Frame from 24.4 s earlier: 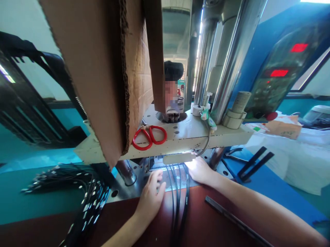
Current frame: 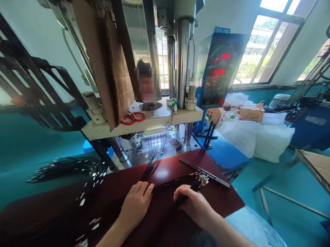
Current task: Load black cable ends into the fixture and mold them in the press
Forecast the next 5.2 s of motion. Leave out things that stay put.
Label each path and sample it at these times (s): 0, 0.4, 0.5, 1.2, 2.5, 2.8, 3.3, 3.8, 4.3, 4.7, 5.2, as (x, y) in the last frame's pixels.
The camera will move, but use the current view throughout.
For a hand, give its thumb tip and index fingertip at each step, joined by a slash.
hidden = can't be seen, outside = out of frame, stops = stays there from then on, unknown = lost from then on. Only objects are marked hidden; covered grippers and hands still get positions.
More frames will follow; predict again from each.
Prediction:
black cable bundle with metal connectors: (187, 194) (183, 186) (184, 191) (185, 187) (184, 194) (181, 190) (184, 188) (180, 187) (179, 188) (179, 187) (175, 187)
long metal fixture bar: (204, 173) (204, 173) (204, 173) (200, 170) (190, 176) (191, 178) (190, 178) (189, 180) (190, 181) (189, 182) (187, 182)
left hand: (149, 193)/(154, 185) (189, 194)/(188, 193) (191, 194)/(189, 196) (197, 186)/(197, 191) (195, 197)/(195, 199) (193, 188)/(191, 194) (196, 188)/(192, 198) (190, 182)/(189, 191) (192, 187)/(192, 191) (191, 188)/(191, 191) (185, 182)/(185, 189)
right hand: (179, 190)/(176, 195) (187, 176)/(180, 171) (201, 164)/(191, 159) (205, 178)/(198, 170) (194, 181)/(189, 188) (195, 180)/(191, 188) (194, 181)/(187, 184) (193, 182)/(186, 181) (194, 183)/(189, 175) (193, 184)/(188, 176) (191, 184)/(186, 177)

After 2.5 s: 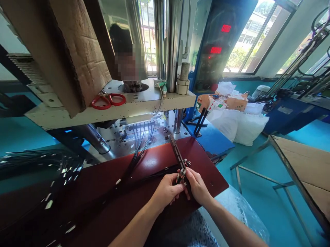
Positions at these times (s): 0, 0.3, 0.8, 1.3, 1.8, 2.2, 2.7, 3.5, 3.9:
black cable bundle with metal connectors: (174, 183) (171, 180) (174, 178) (170, 177) (169, 178) (168, 177) (164, 177) (163, 175) (152, 170)
long metal fixture bar: (180, 163) (181, 165) (179, 165) (179, 167) (180, 168) (178, 169) (177, 170) (175, 172) (180, 168)
left hand: (185, 185)/(185, 186) (184, 177)/(181, 183) (187, 177)/(182, 186) (181, 171)/(180, 180) (183, 176)/(182, 179) (181, 177)/(181, 180) (175, 172)/(175, 177) (175, 172)/(173, 178) (161, 161)/(161, 167)
right hand: (184, 169)/(179, 176) (186, 169)/(181, 176) (184, 170)/(177, 172) (183, 171)/(176, 170) (185, 171)/(179, 164) (183, 173)/(178, 165) (181, 173)/(176, 165) (179, 174)/(174, 167) (183, 172)/(178, 165)

